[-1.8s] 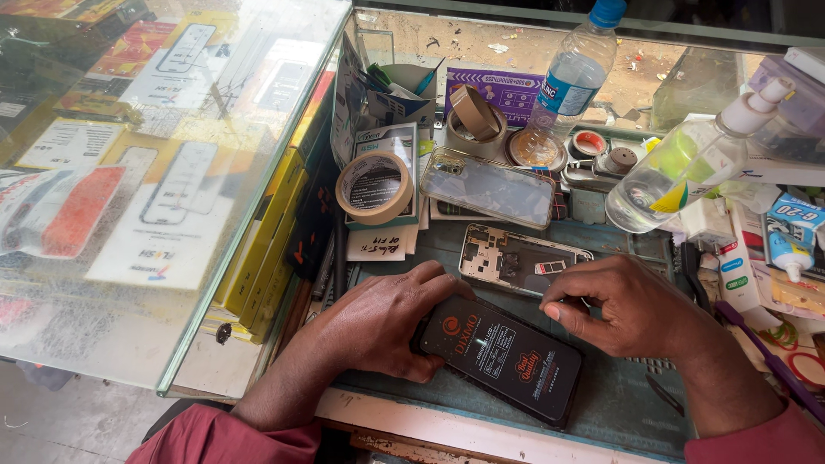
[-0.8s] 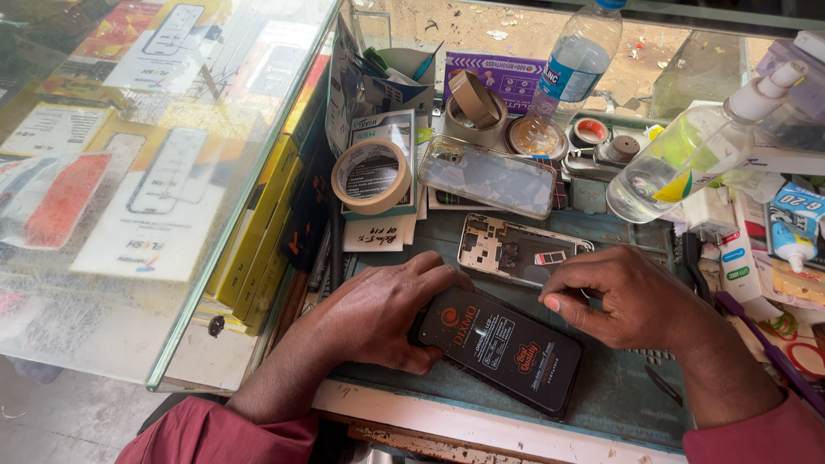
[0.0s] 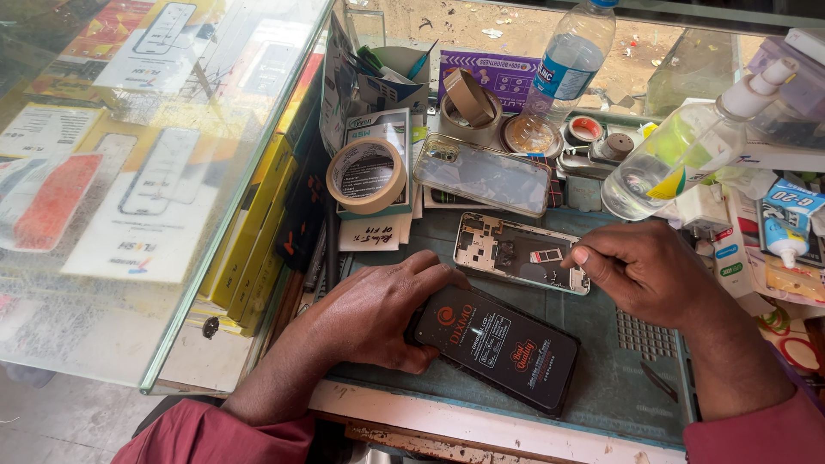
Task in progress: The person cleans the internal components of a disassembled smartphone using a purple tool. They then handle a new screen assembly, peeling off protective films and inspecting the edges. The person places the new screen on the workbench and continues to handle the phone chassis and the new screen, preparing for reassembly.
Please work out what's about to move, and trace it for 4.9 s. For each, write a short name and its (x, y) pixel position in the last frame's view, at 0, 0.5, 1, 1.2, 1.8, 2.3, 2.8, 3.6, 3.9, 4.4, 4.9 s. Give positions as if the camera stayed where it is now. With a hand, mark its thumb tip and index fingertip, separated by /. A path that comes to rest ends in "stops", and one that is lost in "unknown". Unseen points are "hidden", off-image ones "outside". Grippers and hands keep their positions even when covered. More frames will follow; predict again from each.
right hand: (580, 257)/(580, 263) (540, 296)/(515, 289) (543, 285)/(547, 292) (541, 293)/(541, 296) (538, 299)/(560, 302) (546, 288)/(554, 293) (544, 290)/(548, 288) stops

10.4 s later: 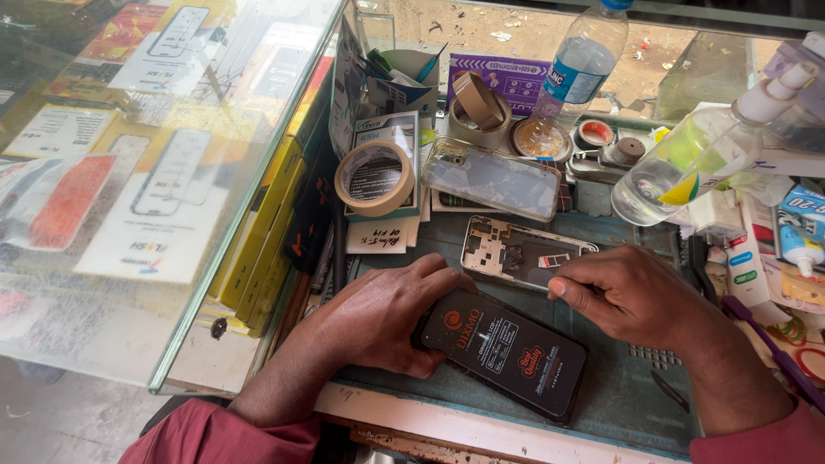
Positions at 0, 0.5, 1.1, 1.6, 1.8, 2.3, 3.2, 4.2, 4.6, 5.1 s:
right hand: (556, 291)/(559, 292) (555, 290)/(559, 292) (556, 291)/(558, 292) (556, 293)/(558, 292) (554, 292)/(561, 293) (554, 294)/(557, 292) (555, 321)/(550, 319) (534, 350)/(498, 300) (535, 377)/(499, 253) (509, 309)/(489, 259)

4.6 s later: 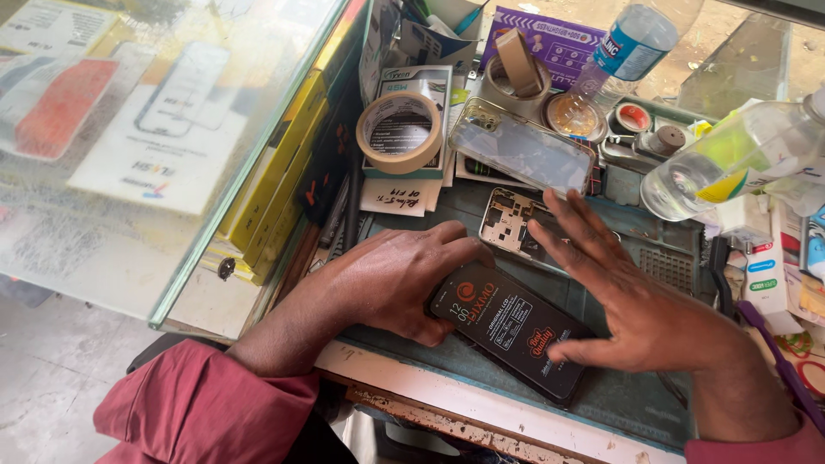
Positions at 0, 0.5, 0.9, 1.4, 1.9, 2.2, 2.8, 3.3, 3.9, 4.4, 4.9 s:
black smartphone with DIXMO replacement screen: (511, 329) (509, 328) (515, 327) (540, 278) (525, 275) (512, 277) (504, 275) (505, 277) (508, 277) stops
left hand: (440, 335)/(486, 260) (432, 337)/(482, 260) (438, 333)/(501, 255) (482, 262)/(482, 168) (489, 262)/(499, 233) (481, 260)/(490, 236) (473, 257)/(484, 237) (474, 259)/(484, 239) (478, 259)/(489, 234) stops
right hand: (549, 359)/(535, 228) (535, 287)/(524, 233) (530, 316)/(516, 250) (567, 276)/(556, 225) (543, 283)/(543, 226) (550, 271)/(568, 225) (538, 362)/(513, 338) (549, 391)/(531, 377) (545, 288)/(558, 255) (558, 291)/(561, 267) (564, 314)/(561, 311)

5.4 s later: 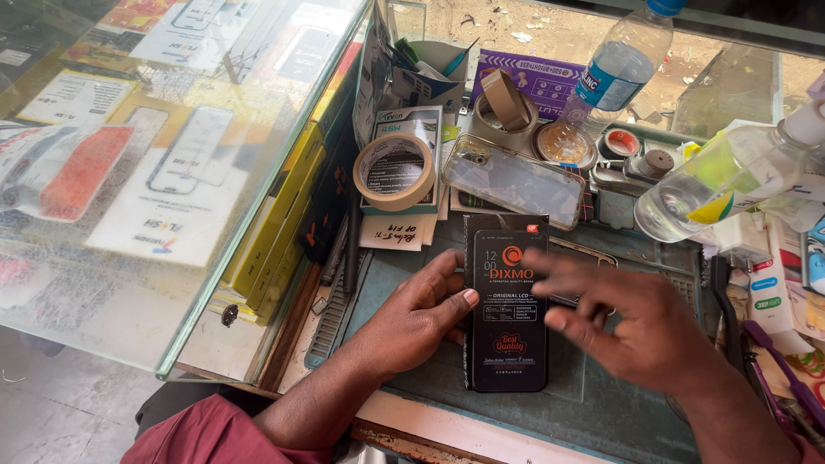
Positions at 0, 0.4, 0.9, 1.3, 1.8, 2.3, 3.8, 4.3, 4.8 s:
black smartphone with DIXMO replacement screen: (508, 307) (507, 309) (508, 308) (508, 307) (508, 306) (510, 306) (522, 295) (524, 299) (524, 303)
left hand: (474, 290)/(481, 259) (474, 291)/(484, 263) (474, 292)/(485, 261) (476, 290)/(486, 262) (475, 289)/(484, 261) (477, 291)/(487, 263) (548, 356)/(475, 221) (551, 361)/(483, 224) (552, 366)/(485, 226)
right hand: (553, 321)/(542, 294) (552, 316)/(549, 286) (554, 313)/(550, 286) (565, 433)/(554, 420) (562, 389)/(550, 378) (559, 309)/(554, 283) (561, 308)/(539, 296) (558, 311)/(540, 301) (557, 314)/(537, 299)

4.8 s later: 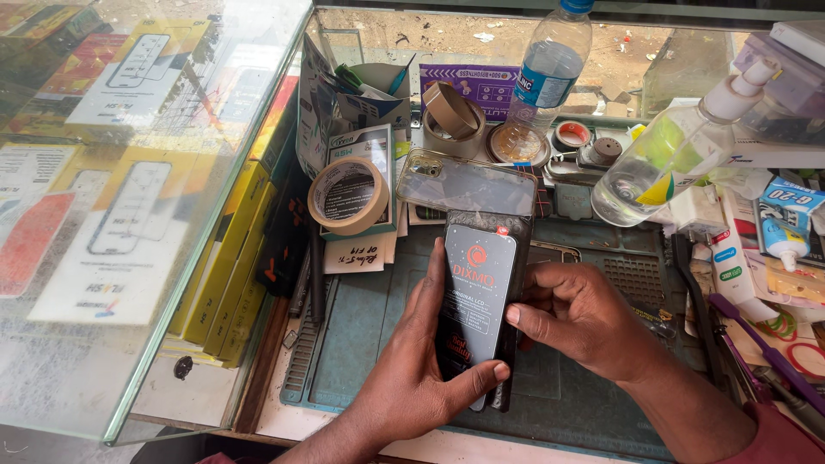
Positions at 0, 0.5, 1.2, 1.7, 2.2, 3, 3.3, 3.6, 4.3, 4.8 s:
black smartphone with DIXMO replacement screen: (478, 311) (479, 310) (477, 311) (468, 299) (469, 309) (458, 305) stops
left hand: (506, 371)/(430, 240) (504, 371)/(429, 239) (503, 372)/(429, 240) (503, 362)/(412, 241) (426, 301)/(426, 259) (422, 292)/(432, 268) stops
right hand: (514, 317)/(495, 304) (513, 315)/(497, 302) (512, 315)/(495, 303) (508, 316)/(490, 298) (508, 312)/(491, 294) (496, 358)/(464, 298) (505, 419)/(467, 380) (490, 323)/(485, 233) (493, 331)/(480, 245) (490, 351)/(468, 269)

